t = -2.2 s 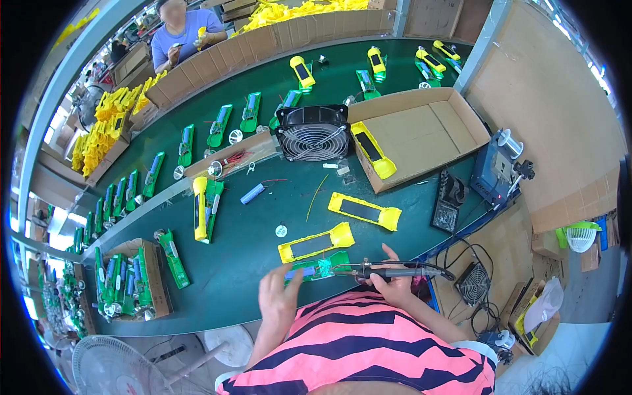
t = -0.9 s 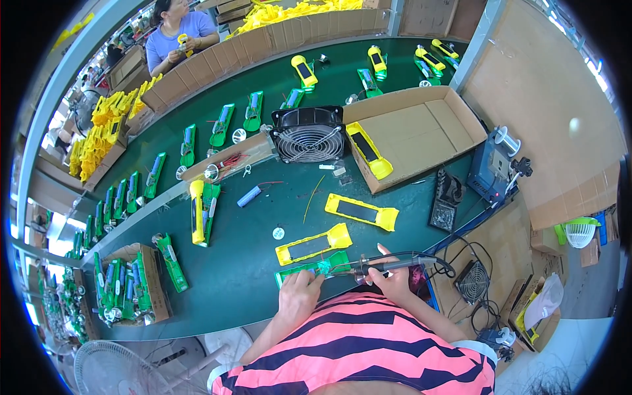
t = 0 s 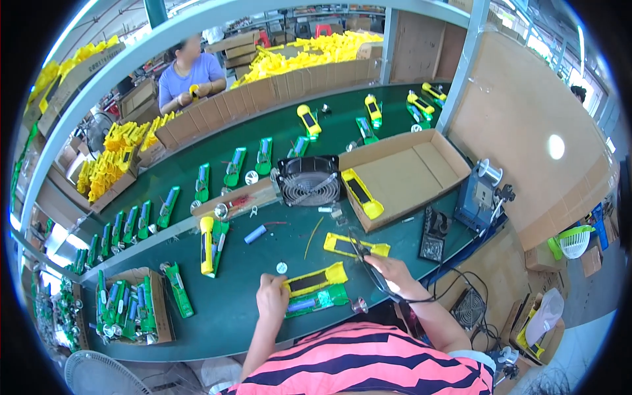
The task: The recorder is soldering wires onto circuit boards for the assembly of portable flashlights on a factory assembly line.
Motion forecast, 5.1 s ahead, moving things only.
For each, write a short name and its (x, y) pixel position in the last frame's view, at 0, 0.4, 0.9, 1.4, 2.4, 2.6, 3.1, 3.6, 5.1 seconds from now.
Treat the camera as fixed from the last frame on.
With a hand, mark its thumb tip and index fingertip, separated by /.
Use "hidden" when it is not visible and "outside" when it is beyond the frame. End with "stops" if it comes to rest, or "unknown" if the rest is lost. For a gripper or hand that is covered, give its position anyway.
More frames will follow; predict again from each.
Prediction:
soldering iron: (373, 271) (374, 275) (371, 279) (374, 284) (377, 272) (357, 292) (358, 278) (348, 280) (354, 283)
yellow flashlight shell: (314, 280) (310, 283) (247, 133) (258, 123) stops
green flashlight shell with battery and circuit board: (316, 301) (321, 294) (257, 138) (269, 128) stops
yellow flashlight shell: (355, 247) (355, 247) (355, 247) (355, 247) (344, 250) (324, 282) (314, 287) (308, 288) (312, 284)
green flashlight shell with battery and circuit board: (265, 156) (265, 156) (265, 156) (270, 143) (301, 294) (289, 280) stops
left hand: (281, 289)/(283, 277) (300, 309)/(292, 303) (252, 153)/(238, 147) (267, 153)/(271, 141) (339, 294)/(342, 292) (300, 290)/(299, 286) (291, 293)/(293, 294) (287, 293)/(290, 293) (302, 307)/(310, 298)
right hand: (375, 271)/(367, 258) (374, 277)/(369, 264) (375, 283)/(366, 270) (377, 284)/(366, 272) (372, 272)/(368, 257) (360, 300)/(349, 284) (343, 284)/(342, 279) (334, 285)/(334, 281) (344, 297)/(349, 275)

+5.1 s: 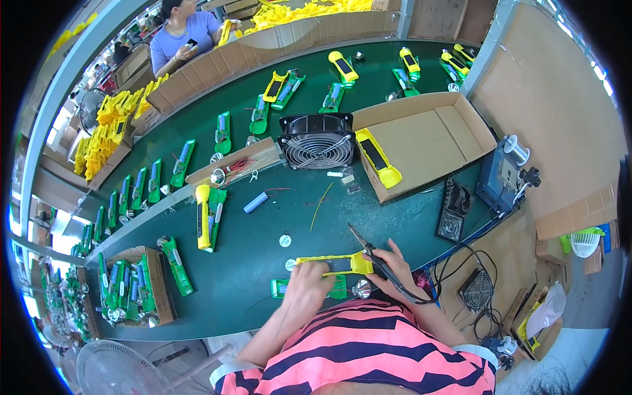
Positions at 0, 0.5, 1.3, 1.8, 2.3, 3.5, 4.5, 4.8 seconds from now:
soldering iron: (379, 262) (366, 257) (386, 246) (378, 250) (355, 267) (370, 280) (368, 269) (372, 269)
yellow flashlight shell: (336, 265) (323, 264) (310, 261) (304, 261) (301, 263) (271, 232) stops
green flashlight shell with battery and circuit board: (309, 287) (309, 287) (309, 287) (309, 287) (309, 287) (294, 272) (289, 271) (288, 270)
left hand: (325, 287)/(332, 278) (326, 286)/(331, 279) (314, 271)/(316, 269) (309, 271)/(310, 270) (309, 267)/(309, 266) (301, 285)/(298, 281) (292, 280)/(290, 279) (290, 280)/(288, 278)
right hand: (368, 275)/(375, 254) (357, 272)/(361, 248) (367, 255)/(367, 248) (358, 259)/(359, 254) (344, 279)/(349, 258) (354, 283)/(354, 278) (347, 273)/(348, 264) (352, 272)/(354, 259)

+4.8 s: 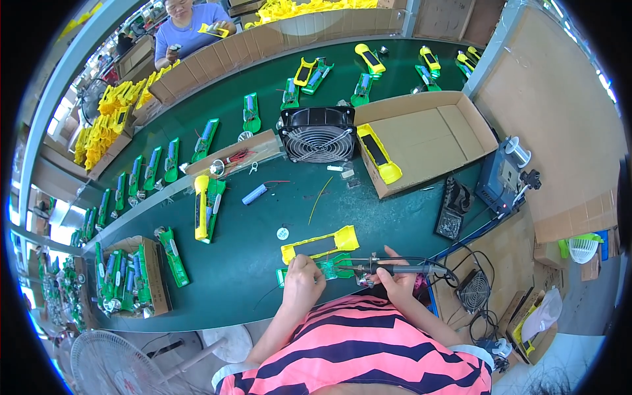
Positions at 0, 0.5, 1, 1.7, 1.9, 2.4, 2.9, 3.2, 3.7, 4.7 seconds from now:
soldering iron: (395, 269) (393, 271) (390, 272) (389, 267) (387, 265) (387, 263) (381, 262) (383, 261) (419, 232) (389, 153)
yellow flashlight shell: (319, 245) (319, 245) (319, 245) (319, 245) (319, 245) (319, 245) (319, 245) (319, 245) (309, 246) (228, 98)
green flashlight shell with battery and circuit board: (318, 269) (315, 268) (310, 268) (310, 268) (310, 268) (309, 267) (307, 267) (307, 267) (312, 265) (248, 106)
yellow flashlight shell: (378, 153) (378, 153) (378, 153) (378, 153) (378, 153) (378, 153) (378, 153) (378, 153) (378, 153) (375, 135)
left hand: (318, 276)/(316, 274) (315, 274)/(313, 271) (273, 286)/(269, 285) (284, 294)/(277, 279) (298, 288)/(305, 281) (311, 285)/(317, 275) (308, 287)/(314, 277) (307, 286)/(314, 276) (292, 260)/(293, 246) (227, 138)/(212, 129)
right hand: (376, 271)/(379, 259) (374, 274)/(376, 265) (369, 274)/(369, 268) (373, 270)/(373, 262) (371, 269)/(371, 263) (369, 266)/(370, 263) (362, 266)/(364, 261) (365, 265)/(366, 262) (406, 231)/(410, 218) (383, 164)/(392, 136)

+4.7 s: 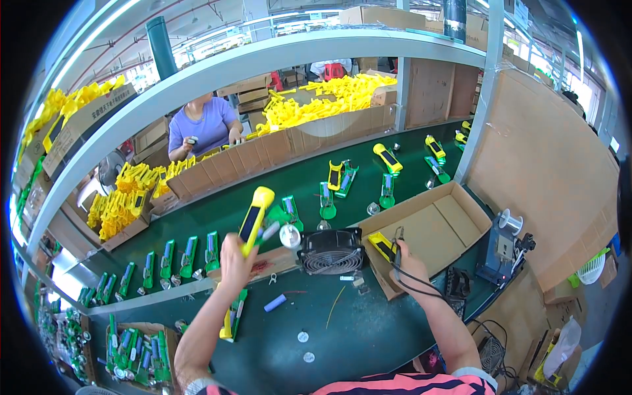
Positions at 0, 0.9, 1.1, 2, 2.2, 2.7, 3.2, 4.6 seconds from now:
soldering iron: (398, 257) (377, 350) (386, 352) (374, 349) (373, 349) (374, 349) (379, 355) (380, 355)
yellow flashlight shell: (254, 219) (267, 206) stops
yellow flashlight shell: (385, 248) (346, 342) (347, 341) (344, 341) (345, 340) (342, 342) (333, 360) (334, 358)
green flashlight shell with battery and circuit board: (291, 212) (285, 207) (296, 299) (314, 375) stops
left hand: (252, 253)/(238, 244) (288, 220)/(292, 187) (325, 309)/(347, 295) (351, 379)/(358, 368) (349, 379)/(357, 369) (332, 380)/(334, 378) (305, 359)/(306, 358) (303, 359)/(305, 359)
right hand: (393, 267)/(399, 241) (378, 356)/(369, 342) (379, 353)/(372, 338) (373, 355)/(370, 342) (373, 355)/(369, 342) (372, 355)/(368, 341) (362, 362)/(363, 351) (368, 357)/(369, 348)

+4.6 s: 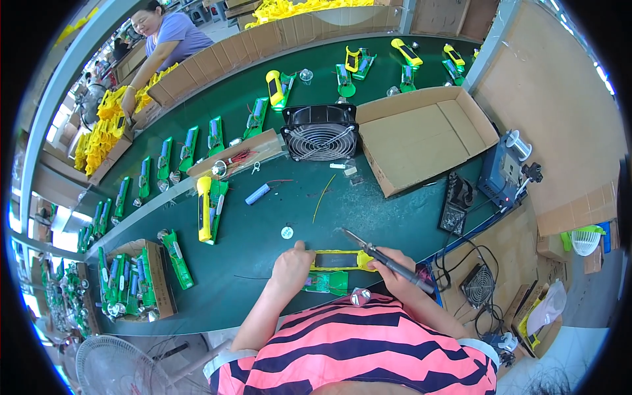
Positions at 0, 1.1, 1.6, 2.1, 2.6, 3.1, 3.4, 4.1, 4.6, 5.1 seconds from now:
soldering iron: (386, 261) (382, 259) (381, 258) (367, 255) (400, 243) (390, 241) (399, 244) (364, 269) (366, 248) (372, 252)
yellow flashlight shell: (338, 260) (340, 260) (343, 259) (326, 257) (327, 258) (326, 258) (327, 257) (328, 255) (327, 243) (329, 242)
green flashlight shell with battery and circuit board: (316, 282) (316, 282) (316, 282) (316, 282) (316, 282) (316, 282) (316, 282) (316, 282) (330, 265) (331, 267)
left hand: (305, 262)/(307, 261) (320, 282)/(308, 270) (322, 286)/(326, 276) (336, 267)/(340, 261) (332, 260)/(332, 260) (333, 259)/(333, 260) (334, 258)/(333, 258) (338, 259)/(335, 259) (332, 271)/(315, 253) (337, 272)/(332, 267)
right hand: (374, 262)/(375, 251) (372, 272)/(378, 248) (373, 273)/(378, 249) (364, 266)/(363, 244) (383, 252)/(382, 246) (374, 253)/(374, 246) (381, 253)/(381, 246) (354, 293)/(362, 256) (359, 273)/(360, 236) (360, 275)/(365, 241)

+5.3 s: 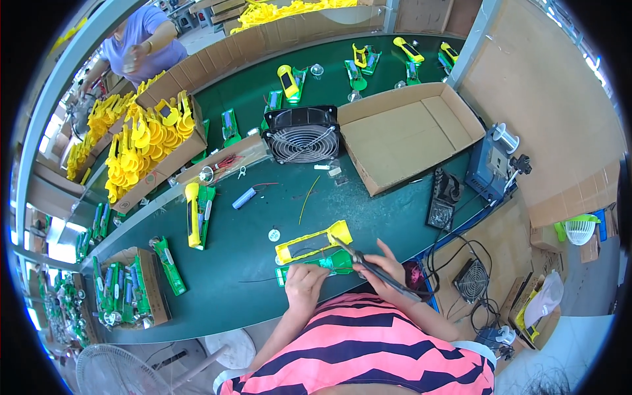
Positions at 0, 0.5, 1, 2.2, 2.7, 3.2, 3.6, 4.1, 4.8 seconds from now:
soldering iron: (375, 270) (389, 269) (388, 267) (392, 262) (391, 262) (388, 262) (393, 255) (477, 236) (462, 195)
yellow flashlight shell: (313, 243) (313, 243) (313, 243) (313, 243) (313, 243) (313, 243) (313, 243) (315, 245) (318, 258)
green flashlight shell with battery and circuit board: (315, 268) (314, 267) (314, 267) (315, 266) (314, 267) (314, 268) (312, 266) (323, 264) (329, 267)
left hand: (323, 275)/(321, 271) (316, 277)/(314, 276) (317, 275)/(315, 274) (293, 282)/(299, 268) (317, 283)/(323, 276) (316, 285)/(322, 277) (316, 281)/(321, 276) (315, 273)/(316, 264) (306, 282)/(292, 268)
right hand: (359, 275)/(361, 259) (372, 273)/(374, 264) (369, 270)/(371, 260) (375, 266)/(375, 261) (374, 265)/(374, 261) (371, 267)/(371, 263) (376, 260)/(376, 254) (464, 229)/(468, 222) (457, 194)/(465, 188)

